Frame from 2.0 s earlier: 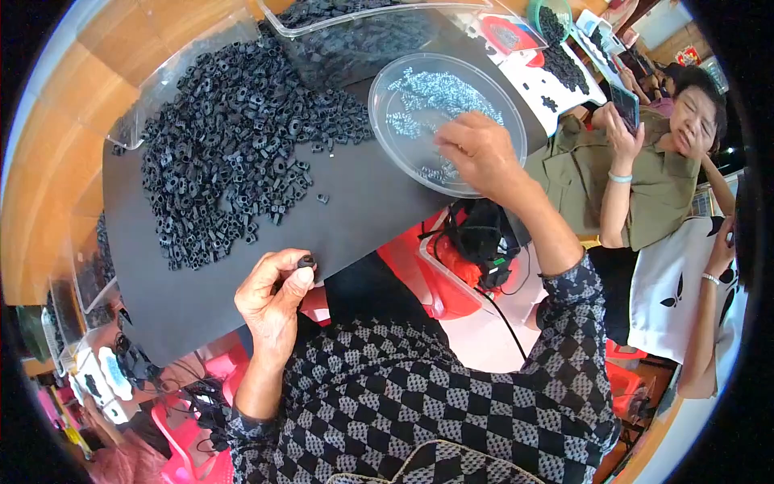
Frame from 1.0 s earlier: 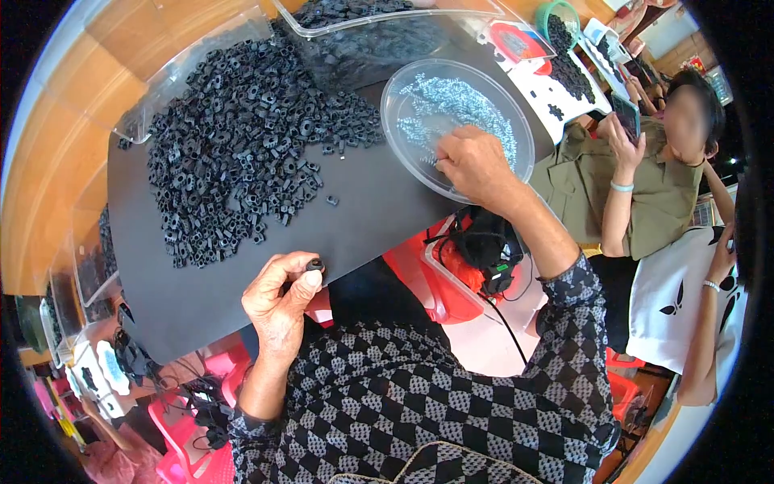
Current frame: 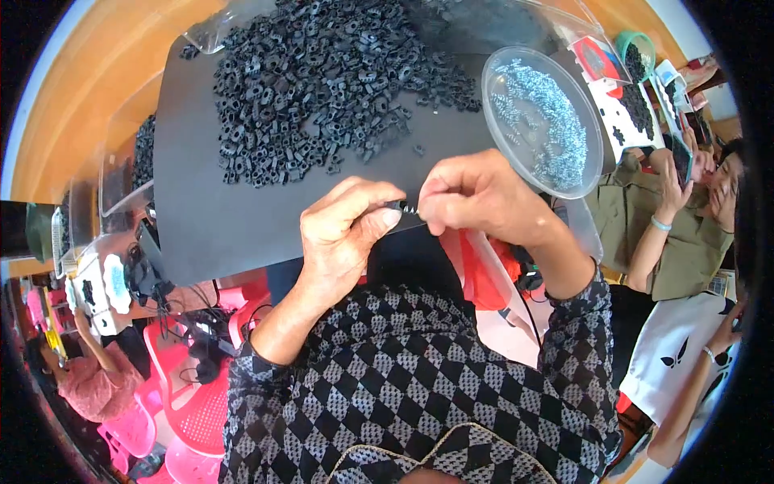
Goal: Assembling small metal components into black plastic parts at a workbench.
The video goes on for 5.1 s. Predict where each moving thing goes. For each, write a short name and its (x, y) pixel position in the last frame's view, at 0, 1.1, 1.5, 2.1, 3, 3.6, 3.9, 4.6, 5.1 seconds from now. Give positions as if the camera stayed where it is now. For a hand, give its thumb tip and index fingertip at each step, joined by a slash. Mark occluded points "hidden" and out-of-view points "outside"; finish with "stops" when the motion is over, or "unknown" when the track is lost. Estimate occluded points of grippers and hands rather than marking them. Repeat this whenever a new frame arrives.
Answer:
black plastic housing: (394, 206) (367, 201) (372, 184) (362, 198) (378, 211) (381, 214) (381, 221) stops
small metal spring: (410, 209) (373, 200) (371, 199) (367, 197) hidden hidden hidden hidden hidden
small black plastic plunger: (418, 150) hidden hidden (378, 205) (391, 212) (393, 212) (392, 218) (390, 220) (387, 222)
left hand: (398, 217)/(396, 197) (371, 212)/(367, 198) (376, 194)/(368, 179) (366, 205)/(358, 187) (378, 220)/(383, 200) (380, 220)/(384, 202) (382, 226)/(385, 210) (383, 228)/(384, 211) (378, 228)/(376, 216)
right hand: (427, 210)/(428, 216) (426, 160)/(431, 150) (395, 198)/(395, 184) (380, 220)/(396, 210) (403, 218)/(418, 212) (406, 218)/(423, 213) (404, 222)/(422, 216) (398, 228)/(420, 224) (394, 236)/(409, 230)

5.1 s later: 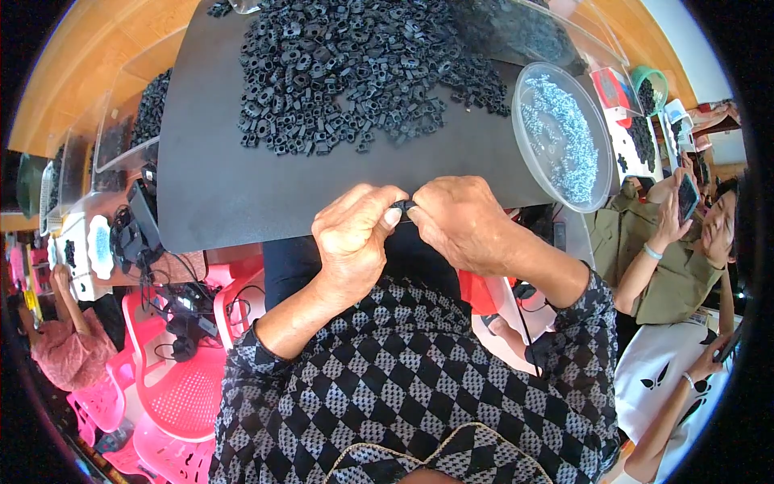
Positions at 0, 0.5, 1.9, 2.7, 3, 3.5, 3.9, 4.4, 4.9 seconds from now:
black plastic housing: (400, 206) (399, 203) (410, 177) (418, 197) (498, 119) hidden hidden hidden hidden
small black plastic plunger: (410, 204) (411, 204) (418, 174) (422, 202) (503, 116) hidden hidden hidden hidden
left hand: (398, 210)/(399, 198) (399, 207)/(398, 194) (409, 180)/(415, 175) (413, 194)/(419, 196) (389, 192)/(390, 183) (373, 158)/(385, 127) (395, 149)/(412, 122) (398, 154)/(413, 125) (421, 140)/(425, 106)
right hand: (414, 220)/(429, 217) (416, 217)/(430, 216) (418, 195)/(424, 160) (411, 211)/(434, 197) (488, 131)/(510, 115) (560, 2)/outside (489, 57)/(482, 48) (446, 83)/(449, 79) (437, 124)/(434, 130)

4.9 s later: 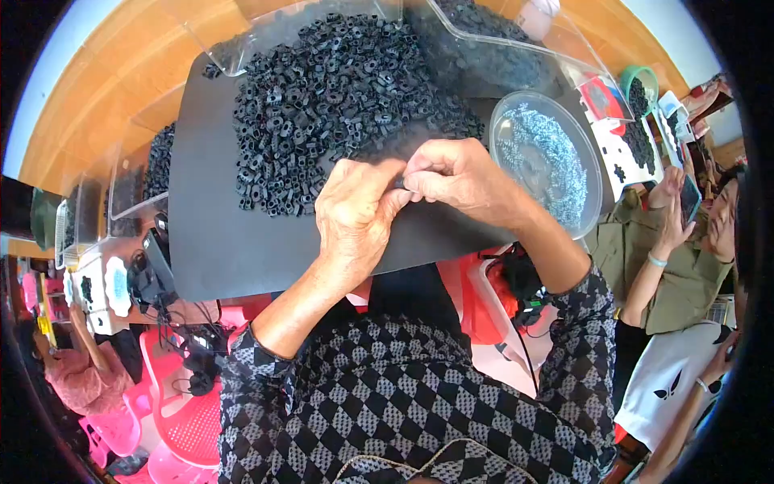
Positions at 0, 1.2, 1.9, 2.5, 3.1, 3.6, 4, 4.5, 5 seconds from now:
black plastic housing: hidden (383, 237) (377, 238) (384, 237) (405, 210) (402, 226) (387, 232) stops
small metal spring: hidden hidden hidden hidden (419, 206) (404, 220) (392, 231) (391, 233) hidden
left hand: (401, 194)/(400, 162) (385, 247)/(384, 228) (379, 246)/(374, 228) (386, 245)/(382, 229) (407, 220)/(404, 198) (404, 235)/(403, 216) (391, 240)/(388, 226) stops
right hand: (413, 178)/(413, 182) (434, 179)/(439, 174) (526, 187)/(528, 182) (529, 177)/(529, 182) (435, 205)/(432, 213) (415, 219)/(418, 231) (435, 189)/(442, 185) (436, 173)/(436, 165) (415, 219)/(409, 207)

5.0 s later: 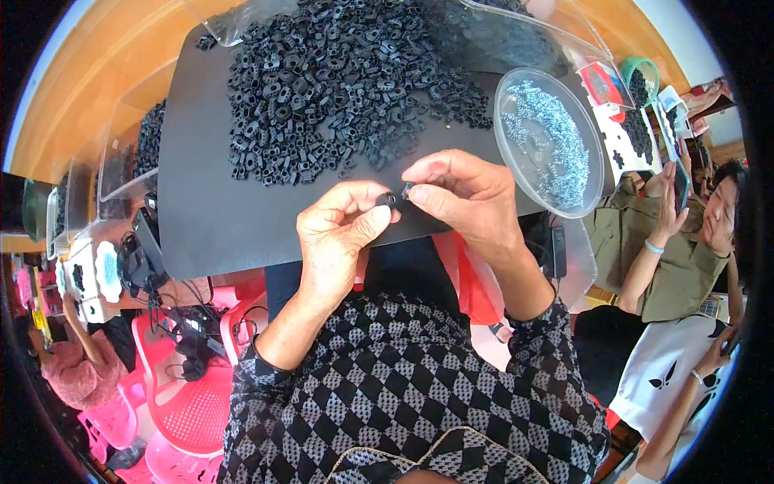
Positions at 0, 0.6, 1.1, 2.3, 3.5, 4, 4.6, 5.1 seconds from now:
black plastic housing: (387, 201) (388, 209) (392, 220) (389, 230) (384, 232) (380, 229) (380, 227) (385, 232)
small black plastic plunger: (408, 191) (397, 201) (399, 216) (401, 225) (393, 229) (395, 223) (391, 225) (394, 230)
left hand: (390, 208)/(386, 193) (391, 220)/(390, 199) (400, 230)/(391, 212) (397, 242)/(390, 221) (381, 237)/(382, 224) (385, 237)/(386, 221) (389, 235)/(382, 220) (389, 234)/(381, 225)
right hand: (418, 190)/(412, 177) (407, 205)/(403, 193) (411, 219)/(410, 209) (412, 228)/(422, 225) (400, 242)/(411, 238) (402, 232)/(411, 235) (401, 236)/(415, 238) (403, 240)/(412, 237)

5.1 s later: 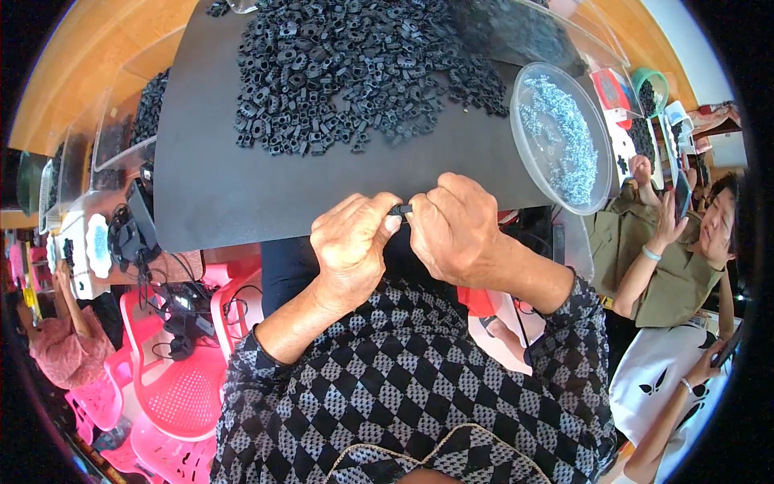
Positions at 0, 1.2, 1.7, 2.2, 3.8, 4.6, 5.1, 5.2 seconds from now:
black plastic housing: (397, 211) (396, 210) (387, 203) (391, 204) (399, 200) (573, 28) hidden hidden
small black plastic plunger: (406, 209) (405, 208) (399, 198) (399, 201) (403, 190) hidden hidden hidden
left hand: (401, 214)/(394, 203) (389, 215)/(394, 199) (394, 208)/(385, 194) (386, 209)/(386, 192) (389, 200)/(398, 203) (389, 180)/(388, 160) (436, 111)/(446, 100) (437, 106)/(446, 96)
right hand: (415, 221)/(425, 217) (412, 217)/(420, 212) (407, 205)/(419, 198) (409, 214)/(416, 205) (395, 215)/(415, 191) (568, 43)/(568, 17) (548, 34)/(550, 22) (540, 63)/(541, 54)

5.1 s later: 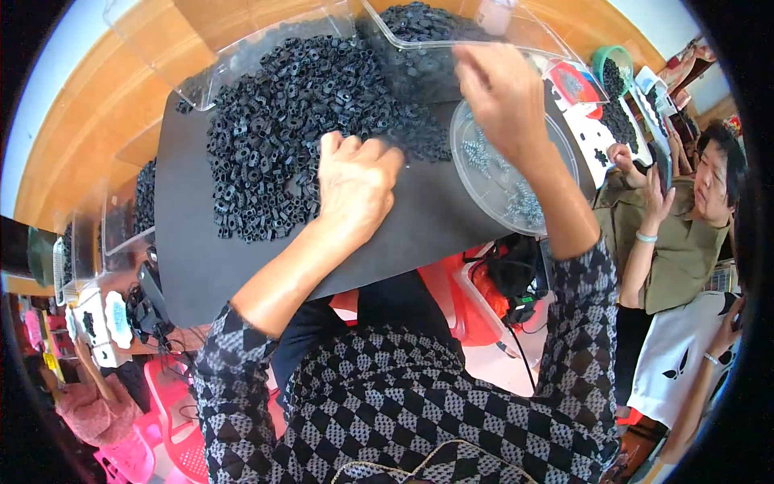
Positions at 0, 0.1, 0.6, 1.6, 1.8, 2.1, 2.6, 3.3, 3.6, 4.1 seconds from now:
black plastic housing: hidden hidden hidden (375, 241) (377, 244) (373, 261) (356, 258) (357, 248) stops
small metal spring: hidden hidden hidden (448, 207) (392, 245) (380, 250) (361, 257) (361, 246) stops
left hand: (386, 171)/(392, 159) (389, 164)/(395, 153) (403, 140)/(402, 137) (379, 248)/(378, 233) (378, 255)/(377, 237) (373, 267)/(375, 251) (359, 267)/(357, 251) (361, 256)/(359, 239) stops
right hand: (470, 67)/(468, 53) (470, 98)/(468, 89) (472, 127)/(472, 121) (465, 213)/(467, 207) (412, 248)/(415, 243) (390, 260)/(398, 256) (414, 178)/(416, 171) (404, 182)/(404, 177) (410, 183)/(404, 179) (385, 226)/(382, 213)

